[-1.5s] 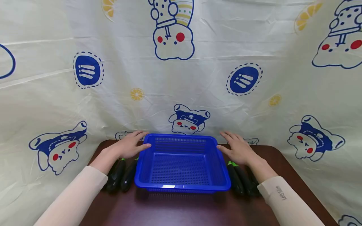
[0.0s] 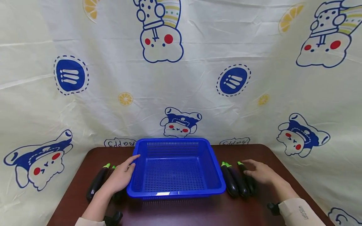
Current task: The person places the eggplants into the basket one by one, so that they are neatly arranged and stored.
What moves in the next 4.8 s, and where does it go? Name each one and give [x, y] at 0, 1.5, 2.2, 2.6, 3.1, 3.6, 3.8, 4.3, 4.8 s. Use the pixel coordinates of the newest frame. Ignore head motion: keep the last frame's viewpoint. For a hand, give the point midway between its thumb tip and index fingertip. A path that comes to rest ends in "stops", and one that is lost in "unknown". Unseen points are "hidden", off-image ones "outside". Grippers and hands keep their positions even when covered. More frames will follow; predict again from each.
dark purple eggplant with green stem: [249, 180] [248, 175] [246, 170] [241, 165] [232, 160] [221, 156] [218, 156] [208, 157] [201, 163]
right hand: [248, 165] [248, 166] [244, 162] [239, 159] [230, 155] [221, 151] [217, 150] [206, 152] [200, 158]

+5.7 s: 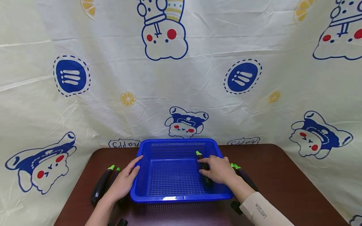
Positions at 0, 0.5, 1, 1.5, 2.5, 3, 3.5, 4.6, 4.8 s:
dark purple eggplant with green stem: [205, 170] [205, 175] [206, 176] [206, 177] stops
dark purple eggplant with green stem: [246, 180] [246, 180] [246, 180] [246, 180] [246, 180] [246, 180] [251, 187] [250, 181] [250, 180]
right hand: [204, 165] [205, 168] [206, 170] [206, 168] [224, 156] [245, 166] [248, 177] [250, 174] [250, 173]

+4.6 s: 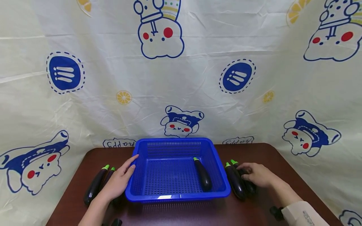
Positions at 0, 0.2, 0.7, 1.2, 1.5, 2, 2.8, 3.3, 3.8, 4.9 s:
dark purple eggplant with green stem: [245, 178] [245, 177] [245, 174] [243, 171] [243, 168] [238, 162] [213, 161] [199, 164] [196, 166] [192, 174]
right hand: [244, 172] [244, 171] [243, 168] [241, 166] [241, 163] [233, 157] [212, 158] [201, 165] [197, 165] [194, 171]

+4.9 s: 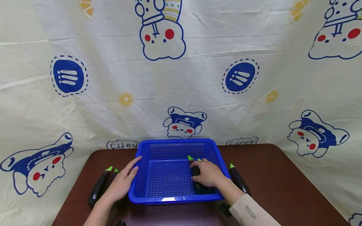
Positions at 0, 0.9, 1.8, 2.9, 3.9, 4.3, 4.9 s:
right hand: [197, 172] [197, 173] [197, 172] [207, 159] [235, 163] [238, 170] [238, 177]

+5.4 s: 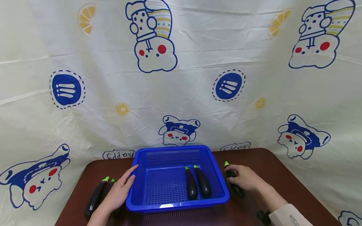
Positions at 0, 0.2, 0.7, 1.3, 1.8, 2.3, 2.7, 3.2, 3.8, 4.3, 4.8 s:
dark purple eggplant with green stem: [234, 180] [234, 177] [232, 171] [221, 165] [213, 166] [204, 165] [198, 165] [190, 165] [186, 165] [183, 171] [182, 176]
right hand: [231, 174] [230, 171] [228, 165] [218, 160] [210, 161] [203, 162] [198, 162] [190, 163] [186, 163] [182, 168] [182, 172]

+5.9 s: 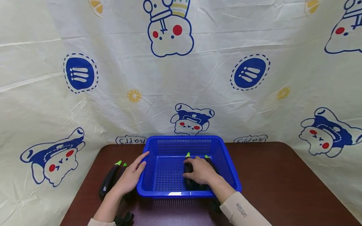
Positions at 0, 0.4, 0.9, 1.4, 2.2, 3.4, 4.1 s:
right hand: [190, 168] [191, 168] [191, 169] [192, 168] [199, 163] [230, 157] [232, 156]

